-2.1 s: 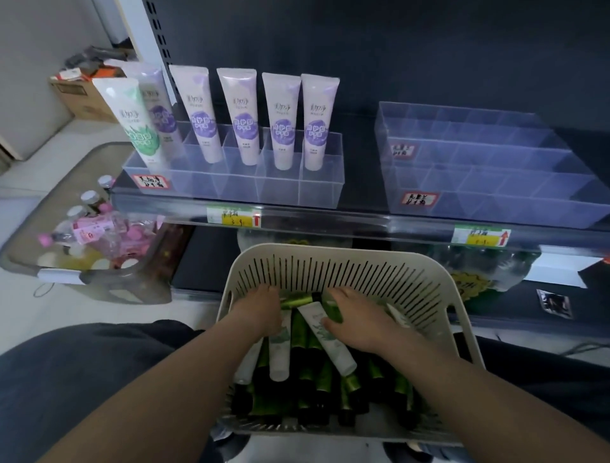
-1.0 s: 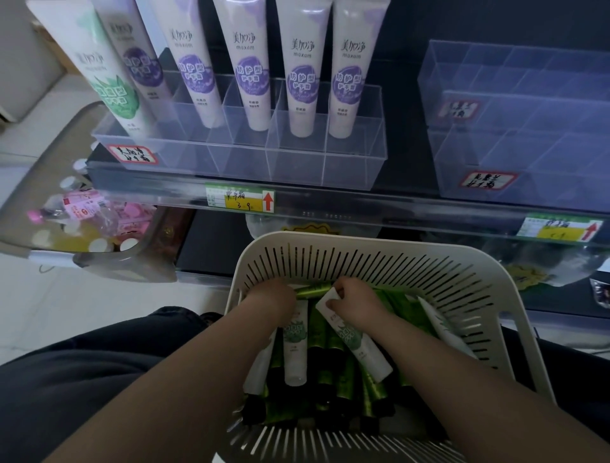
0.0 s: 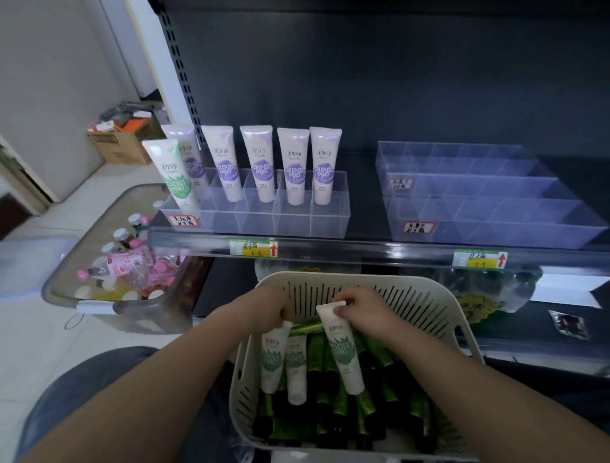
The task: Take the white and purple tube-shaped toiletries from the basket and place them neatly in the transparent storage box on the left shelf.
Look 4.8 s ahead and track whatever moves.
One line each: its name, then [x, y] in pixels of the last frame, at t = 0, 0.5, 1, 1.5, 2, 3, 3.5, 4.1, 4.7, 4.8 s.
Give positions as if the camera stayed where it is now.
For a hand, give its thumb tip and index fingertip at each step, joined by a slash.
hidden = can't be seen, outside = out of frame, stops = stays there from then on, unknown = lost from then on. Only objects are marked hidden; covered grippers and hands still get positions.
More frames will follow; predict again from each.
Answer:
white tube with green leaf print: [274, 356] [275, 307] [230, 247] [196, 172] [199, 162] [210, 181] [214, 185] stops
white tube with green leaf print: [342, 347] [317, 305] [279, 251] [251, 173] [245, 163] [249, 184] stops
left hand: [282, 317]/[291, 314] [268, 266]/[275, 266] [221, 198]/[231, 197] [183, 119]/[198, 125] [190, 115]/[204, 120] [206, 144]/[218, 140] [237, 144]/[236, 99] [295, 197]/[281, 133] [323, 305]/[314, 252] [324, 314]/[314, 263]
right hand: [334, 306]/[327, 304] [312, 261]/[308, 263] [277, 204]/[270, 205] [258, 125]/[249, 127] [253, 122]/[244, 121] [252, 147]/[243, 144] [250, 151]/[249, 114] [307, 204]/[306, 141] [360, 302]/[354, 246] [370, 310]/[362, 259]

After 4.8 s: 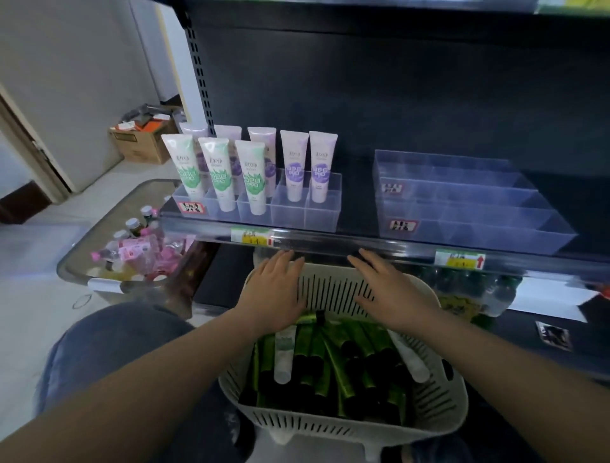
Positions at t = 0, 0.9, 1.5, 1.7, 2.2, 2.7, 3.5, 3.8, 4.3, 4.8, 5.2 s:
white tube with green leaf print: [284, 353] [284, 353] [280, 364] [281, 365] [282, 360] [289, 354] [295, 266] [296, 228] [300, 170] [293, 156] [290, 167]
white tube with green leaf print: [408, 354] [408, 354] [408, 356] [408, 356] [406, 350] [401, 345] [342, 262] [331, 227] [338, 175] [326, 157] [319, 170]
left hand: [310, 296]/[305, 251] [295, 320]/[291, 310] [299, 330]/[286, 308] [299, 331]/[285, 309] [296, 327]/[285, 323] [299, 315]/[297, 314] [295, 226]/[300, 228] [291, 186]/[302, 191] [295, 120]/[310, 127] [285, 113]/[298, 118] [283, 131]/[294, 135]
right hand: [352, 295]/[348, 250] [389, 322]/[382, 318] [388, 335]/[384, 338] [393, 331]/[386, 333] [389, 315]/[385, 319] [392, 306]/[385, 311] [341, 222]/[330, 223] [334, 186]/[321, 190] [347, 130]/[328, 135] [335, 116]/[320, 122] [326, 132]/[312, 138]

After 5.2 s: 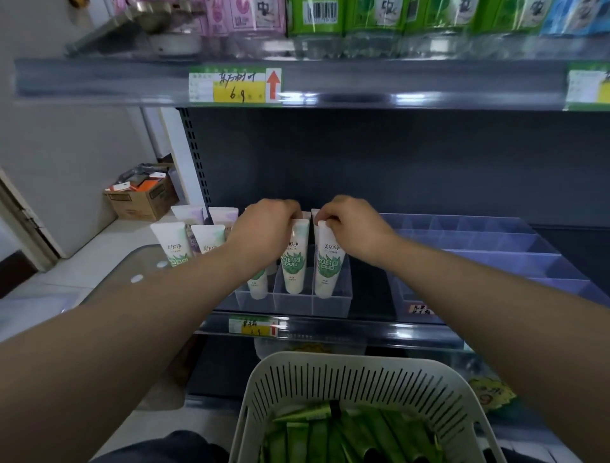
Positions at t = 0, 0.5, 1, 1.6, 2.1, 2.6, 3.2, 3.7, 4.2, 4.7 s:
white tube with green leaf print: [295, 258] [293, 263] [297, 271] stops
green tube with black cap: [307, 413] [307, 413] [307, 413] [307, 413] [307, 413] [307, 413] [307, 413] [307, 413] [318, 413] [320, 414]
green tube with black cap: [356, 435] [356, 435] [356, 435] [356, 435] [356, 435] [356, 435] [356, 435] [356, 435] [356, 435] outside
left hand: [284, 216]/[296, 217] [284, 223]/[296, 220] [286, 238]/[295, 209] [331, 265]/[329, 203] [359, 353]/[350, 277] [352, 413]/[340, 346] [292, 418]/[284, 410] [291, 422]/[294, 410] [309, 422]/[309, 402] [308, 422]/[312, 412]
right hand: [331, 215]/[315, 220] [325, 223]/[306, 222] [326, 244]/[310, 215] [339, 276]/[339, 211] [372, 366]/[369, 283] [376, 436]/[371, 357] [361, 448]/[361, 408] [357, 436]/[358, 424] [342, 425]/[353, 438] [342, 436]/[344, 431]

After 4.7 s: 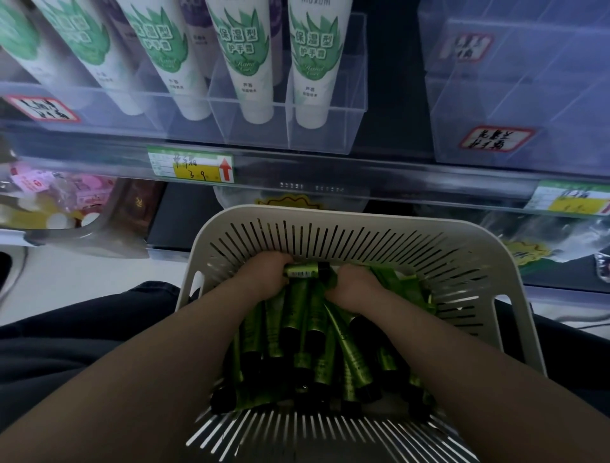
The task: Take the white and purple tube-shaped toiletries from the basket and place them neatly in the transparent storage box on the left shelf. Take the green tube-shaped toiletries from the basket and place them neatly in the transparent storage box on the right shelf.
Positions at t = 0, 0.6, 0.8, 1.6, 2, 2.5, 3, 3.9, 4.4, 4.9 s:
green tube with black cap: [302, 271] [295, 275] [294, 273] [318, 275] [335, 275] [368, 285] [487, 220] outside outside outside
green tube with black cap: [349, 317] [345, 320] [343, 318] [371, 309] [407, 298] [435, 297] [500, 236] [564, 21] outside outside
left hand: [289, 278]/[294, 267] [274, 284]/[282, 271] [276, 286]/[282, 272] [295, 281]/[309, 266] [316, 284]/[321, 262] [350, 282]/[341, 259] [469, 186]/[468, 137] outside outside outside
right hand: [326, 293]/[329, 287] [329, 307]/[335, 296] [326, 310]/[336, 307] [351, 310]/[365, 306] [400, 306]/[425, 311] [433, 314]/[442, 308] [533, 256]/[553, 221] outside outside outside

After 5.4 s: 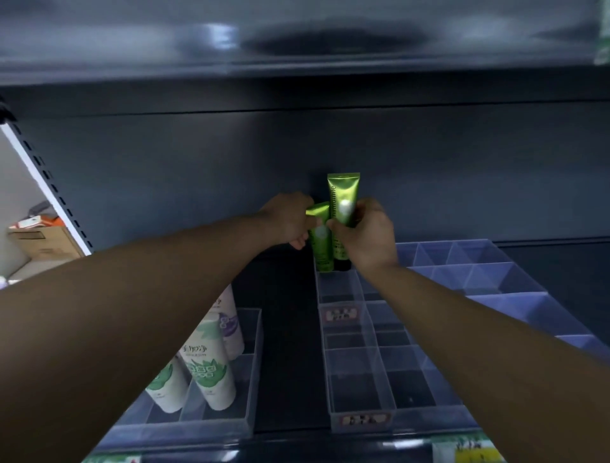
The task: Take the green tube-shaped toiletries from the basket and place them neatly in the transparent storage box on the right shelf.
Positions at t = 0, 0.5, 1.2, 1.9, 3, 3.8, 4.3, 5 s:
green tube with black cap: [342, 220] [340, 232] [338, 239] [345, 249] stops
left hand: [320, 219]/[313, 223] [319, 220]/[311, 224] [309, 214]/[305, 211] [306, 284]/[305, 201] outside outside outside outside
right hand: [330, 220]/[347, 210] [328, 237]/[344, 228] [333, 228]/[348, 203] [311, 295]/[328, 207] outside outside outside outside

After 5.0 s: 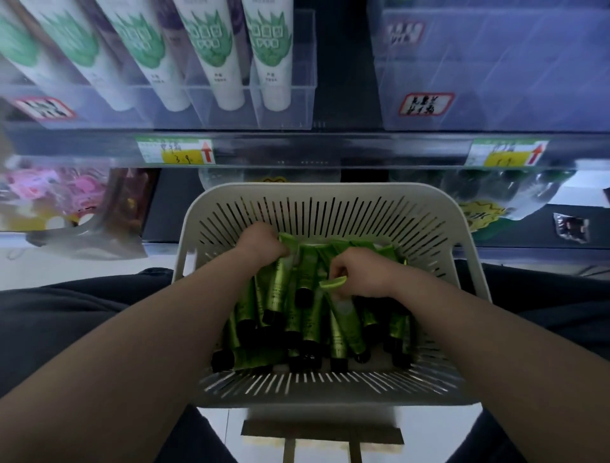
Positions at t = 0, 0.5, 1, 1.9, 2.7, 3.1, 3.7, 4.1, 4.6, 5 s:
green tube with black cap: [280, 280] [295, 278] [369, 215] outside outside outside outside outside stops
green tube with black cap: [346, 318] [371, 326] [531, 290] hidden outside outside outside hidden hidden hidden
left hand: [290, 250]/[281, 255] [307, 249]/[302, 249] [385, 165]/[383, 158] outside outside outside outside outside outside [504, 47]/outside
right hand: [331, 294]/[328, 285] [353, 284]/[360, 274] [443, 204]/[446, 193] outside outside outside outside outside outside [474, 64]/outside

